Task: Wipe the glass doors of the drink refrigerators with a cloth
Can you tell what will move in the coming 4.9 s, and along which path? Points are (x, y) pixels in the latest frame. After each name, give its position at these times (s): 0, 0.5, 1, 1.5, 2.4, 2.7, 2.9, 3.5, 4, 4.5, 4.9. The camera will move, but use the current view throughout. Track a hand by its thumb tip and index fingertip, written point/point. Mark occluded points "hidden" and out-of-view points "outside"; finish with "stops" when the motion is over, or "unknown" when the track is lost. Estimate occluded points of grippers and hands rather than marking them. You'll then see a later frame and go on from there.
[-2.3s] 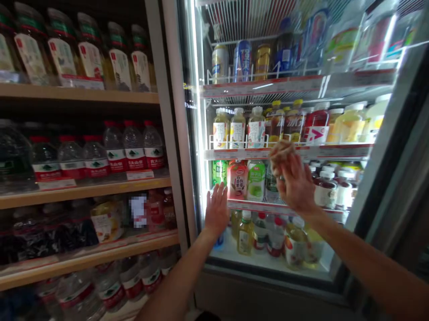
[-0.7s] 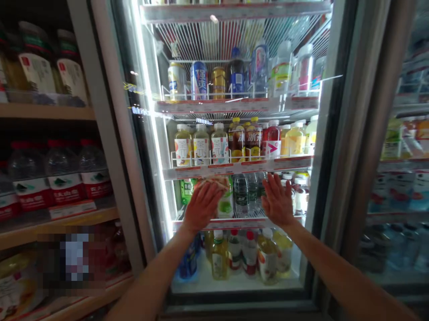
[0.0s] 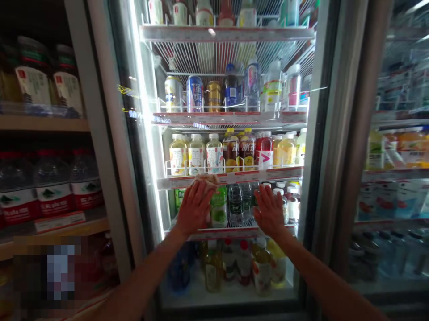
beige wiping cloth: (207, 183) (164, 151) (226, 165) (245, 155) (293, 187) (264, 176) (251, 189) (199, 196) (163, 165) (202, 176) (290, 155)
left hand: (199, 196)/(203, 182) (197, 178)/(195, 161) (215, 181)/(224, 167) (244, 178)/(257, 165) (279, 203)/(294, 194) (255, 202)/(271, 193) (237, 206)/(252, 198) (184, 202)/(199, 195) (175, 193)/(180, 180) (191, 203)/(180, 184) (182, 209)/(168, 191)
right hand: (255, 206)/(256, 191) (255, 205)/(256, 190) (257, 206)/(256, 189) (279, 195)/(284, 177) (307, 201)/(316, 183) (292, 202)/(297, 184) (274, 202)/(277, 184) (239, 192)/(235, 176) (240, 193)/(236, 177) (190, 194)/(187, 172) (263, 166)/(270, 150)

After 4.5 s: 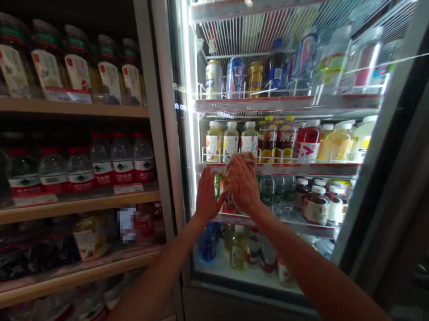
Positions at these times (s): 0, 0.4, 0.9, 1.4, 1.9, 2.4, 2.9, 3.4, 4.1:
beige wiping cloth: (243, 163) (350, 147) (361, 152) (287, 190) (314, 191) (330, 205) (304, 216) (276, 209) (215, 194)
left hand: (228, 188)/(220, 169) (218, 192)/(208, 174) (221, 191)/(207, 172) (248, 198)/(238, 178) (248, 216)/(243, 197) (246, 219)/(242, 201) unknown
right hand: (229, 179)/(230, 158) (309, 158)/(321, 140) (328, 167)/(341, 147) (298, 199)/(291, 185) (296, 207)/(292, 193) (299, 216)/(302, 201) (303, 228)/(301, 213) (268, 228)/(259, 214) (214, 219)/(205, 209)

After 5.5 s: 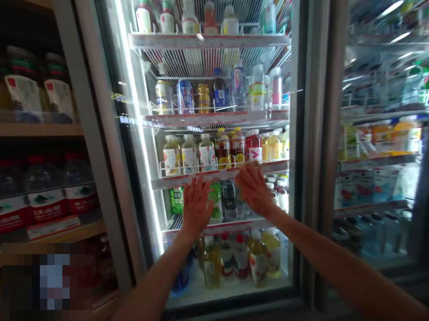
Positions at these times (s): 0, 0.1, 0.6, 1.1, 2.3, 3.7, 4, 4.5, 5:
beige wiping cloth: (247, 172) (248, 182) (287, 131) (228, 131) (177, 119) (206, 102) (203, 106) (207, 168) (191, 149)
left hand: (210, 199)/(210, 182) (212, 196)/(213, 179) (206, 163)/(203, 144) (196, 152)/(190, 133) (192, 140)/(187, 124) (212, 132)/(217, 114) (216, 139)/(222, 120) (187, 170)/(197, 158) (195, 171)/(191, 153)
right hand: (245, 188)/(238, 175) (253, 188)/(245, 176) (267, 147)/(267, 129) (235, 138)/(226, 120) (257, 138)/(257, 122) (257, 142)/(257, 124) (258, 142)/(258, 124) (258, 143)/(257, 125) (210, 169)/(199, 151)

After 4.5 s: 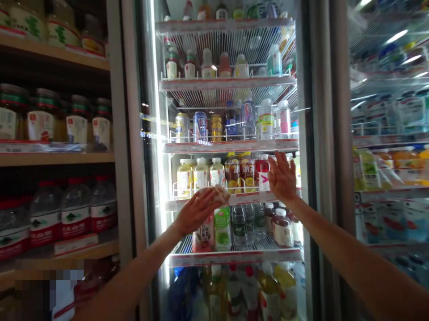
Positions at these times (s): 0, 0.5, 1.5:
beige wiping cloth: (219, 195) (204, 176) (290, 167)
left hand: (199, 195)/(209, 186) (207, 196)/(204, 180) (192, 209)/(179, 188)
right hand: (268, 171)/(267, 155) (221, 197)/(212, 181) (267, 184)/(268, 168)

